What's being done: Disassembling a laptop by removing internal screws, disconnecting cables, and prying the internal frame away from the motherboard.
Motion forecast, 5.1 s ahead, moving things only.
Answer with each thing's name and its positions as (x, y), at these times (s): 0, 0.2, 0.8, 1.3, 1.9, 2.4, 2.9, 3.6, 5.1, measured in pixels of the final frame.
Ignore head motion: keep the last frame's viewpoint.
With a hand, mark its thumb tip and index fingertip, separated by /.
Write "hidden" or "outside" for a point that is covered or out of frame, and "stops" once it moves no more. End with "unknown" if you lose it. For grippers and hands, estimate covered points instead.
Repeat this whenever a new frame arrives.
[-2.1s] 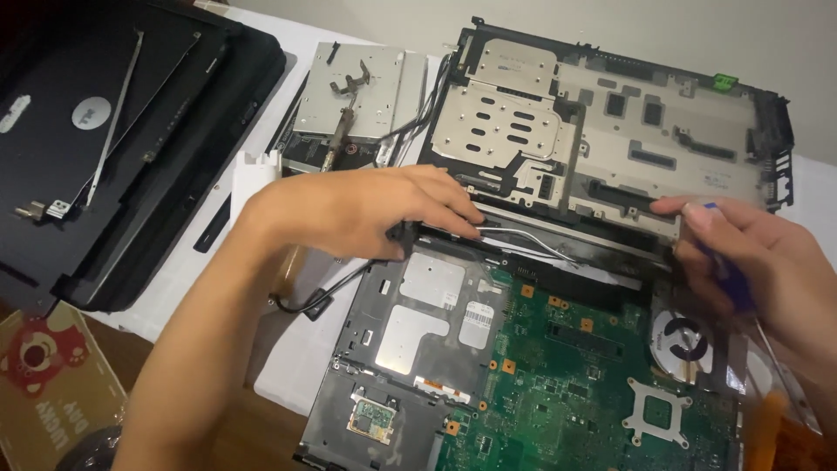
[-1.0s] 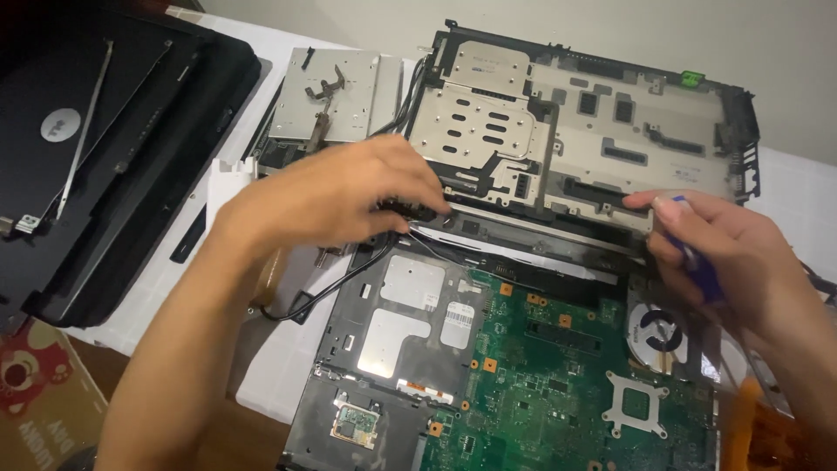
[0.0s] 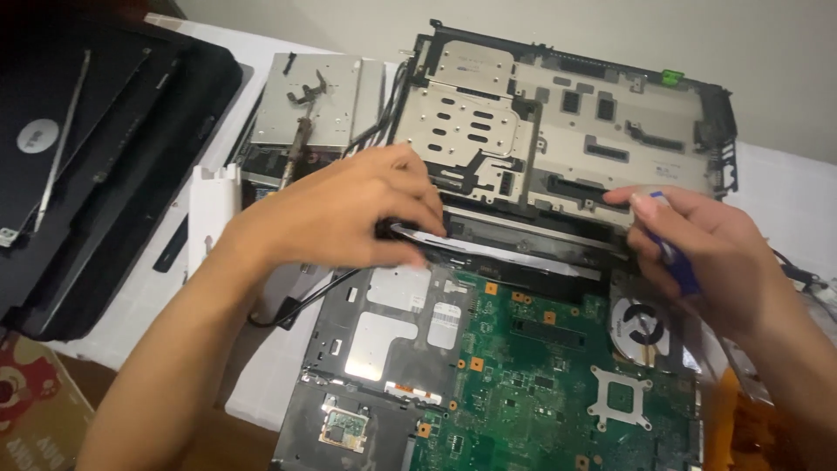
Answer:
thin white and black antenna wires: (438, 243) (449, 256) (485, 169) (491, 190) (496, 186) (487, 196) (481, 167) (490, 180) (449, 211)
left hand: (422, 271)/(438, 242) (420, 278)/(442, 253) (451, 201)/(476, 176) (461, 215)/(485, 202) (465, 202)/(488, 192) (470, 210)/(494, 199) (455, 185)/(468, 163) (472, 209)/(485, 181) (367, 187)/(385, 185)

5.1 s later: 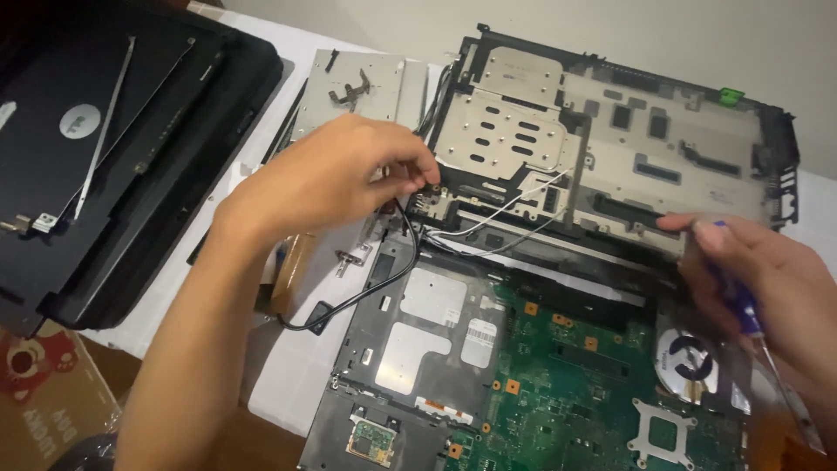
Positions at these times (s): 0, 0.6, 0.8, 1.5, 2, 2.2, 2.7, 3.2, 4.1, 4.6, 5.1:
blue-handled screwdriver: (751, 323) (749, 324) (748, 325) (752, 323) (753, 323) (753, 321) (752, 322) (756, 323) (763, 314) (830, 296) outside
thin white and black antenna wires: (494, 222) (494, 222) (494, 222) (494, 222) (494, 222) (494, 222) (494, 222) (494, 222) (494, 222) (511, 218) (534, 219)
left hand: (412, 190)/(430, 189) (419, 197)/(422, 207) (416, 196)/(420, 209) (390, 261)/(434, 192) (376, 256)/(421, 172) (398, 255)/(422, 168) (415, 271)/(426, 156) (376, 282)/(431, 167) (442, 259)/(467, 162) (494, 262)/(517, 214) (504, 247)/(548, 208)
right hand: (691, 229)/(658, 232) (699, 230)/(658, 229) (696, 226)/(665, 265) (693, 225)/(656, 232) (695, 229)/(661, 230) (695, 228)/(659, 228) (699, 226)/(659, 232) (702, 228)/(664, 225) (740, 217)/(670, 220) (831, 186)/(737, 199) outside

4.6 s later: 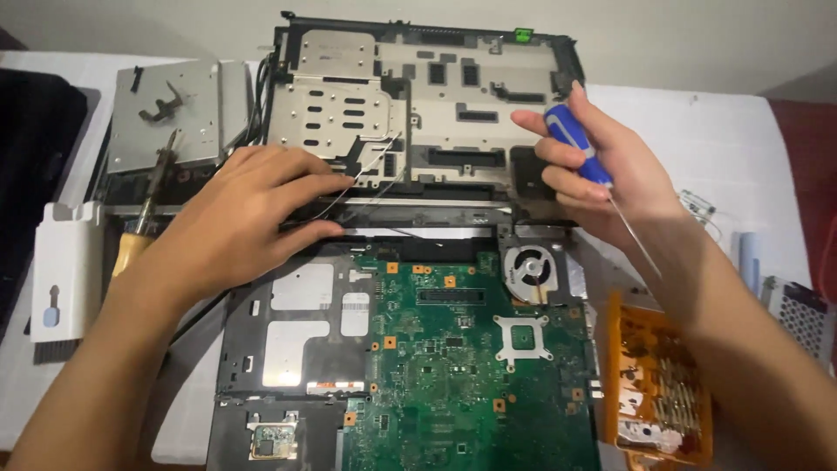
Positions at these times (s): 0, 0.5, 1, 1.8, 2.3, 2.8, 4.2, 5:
blue-handled screwdriver: (599, 178) (693, 178) (652, 210) (635, 200) (703, 197) (704, 191) (697, 205) (698, 201)
black laptop bottom case with metal lining: (425, 111) (425, 111) (432, 114) (431, 116) (468, 97) (457, 59) (471, 64) (474, 61)
thin white and black antenna wires: (351, 187) (370, 183) (329, 140) (370, 238) (370, 238) (370, 238) (309, 169) (222, 156)
left hand: (337, 231)/(349, 181) (343, 215)/(370, 168) (324, 174)/(333, 149) (360, 215)/(372, 169) (325, 221)/(335, 119) (287, 142)/(227, 36) (304, 192)/(309, 195) (228, 162)/(215, 129)
right hand: (572, 89)/(519, 118) (666, 89)/(635, 115) (602, 160)/(595, 170) (598, 170)/(604, 193) (677, 136)/(664, 135) (682, 118)/(672, 119) (676, 123)/(677, 174) (677, 122)/(676, 187)

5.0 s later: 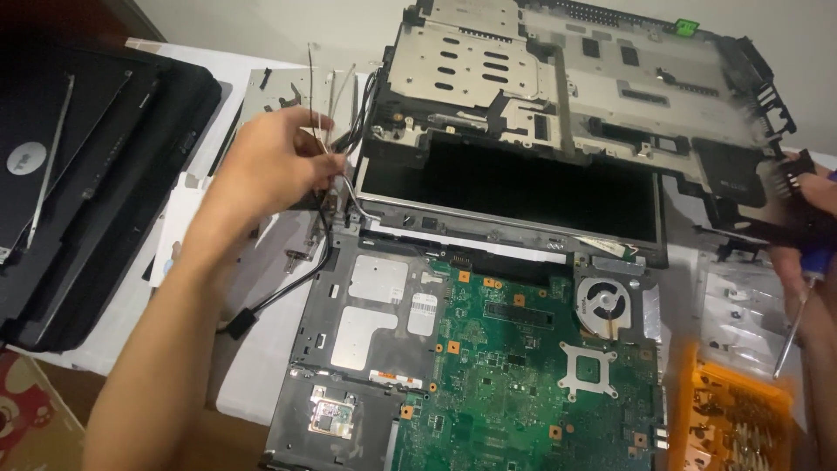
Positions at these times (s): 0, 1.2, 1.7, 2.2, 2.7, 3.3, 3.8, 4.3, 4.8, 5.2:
blue-handled screwdriver: (813, 268) (804, 265) (794, 269) outside outside outside outside outside outside outside
black laptop bottom case with metal lining: (578, 98) (560, 110) (519, 151) (528, 210) (548, 289) (560, 289) (564, 285) (580, 275) (537, 245) (531, 226)
thin white and black antenna wires: (333, 157) (350, 123) hidden hidden hidden hidden hidden hidden hidden hidden
left hand: (342, 163)/(333, 133) (324, 78)/(342, 69) (362, 116)/(375, 120) (401, 159)/(403, 155) (403, 231)/(397, 231) (390, 256)/(383, 257) (402, 236)/(393, 229) (415, 235)/(400, 217) (358, 229)/(355, 187) (333, 220)/(352, 175)
right hand: (798, 182)/(787, 250) (795, 187)/(768, 184) (788, 187)/(727, 182) (811, 168)/(793, 171) (833, 226)/outside outside outside outside outside (817, 180)/(783, 198)

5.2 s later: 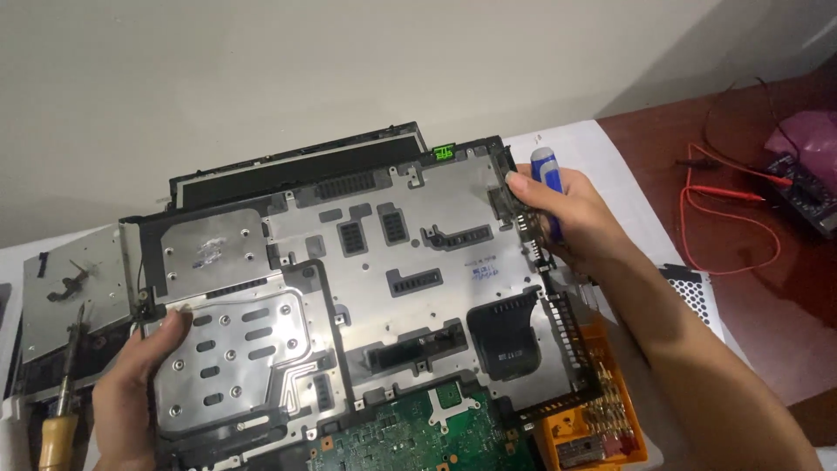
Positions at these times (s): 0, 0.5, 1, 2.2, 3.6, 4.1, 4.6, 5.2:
blue-handled screwdriver: (555, 216) (550, 231) (553, 218) (544, 236) (598, 225) (627, 265) (641, 464) (607, 449)
black laptop bottom case with metal lining: (351, 290) (346, 304) (361, 298) (360, 319) (370, 234) (357, 248) (391, 466) (372, 449)
left hand: (177, 362)/(179, 312) (166, 335)/(172, 330) (120, 283)/(164, 263) (189, 295)/(178, 279) (195, 321)/(188, 294) (181, 351)/(175, 366) outside outside
right hand: (510, 181)/(505, 197) (506, 197)/(527, 221) (516, 178)/(496, 200) (502, 193)/(484, 198) (574, 189)/(557, 205) (584, 233)/(615, 268) (588, 460)/(589, 453) outside/(538, 413)

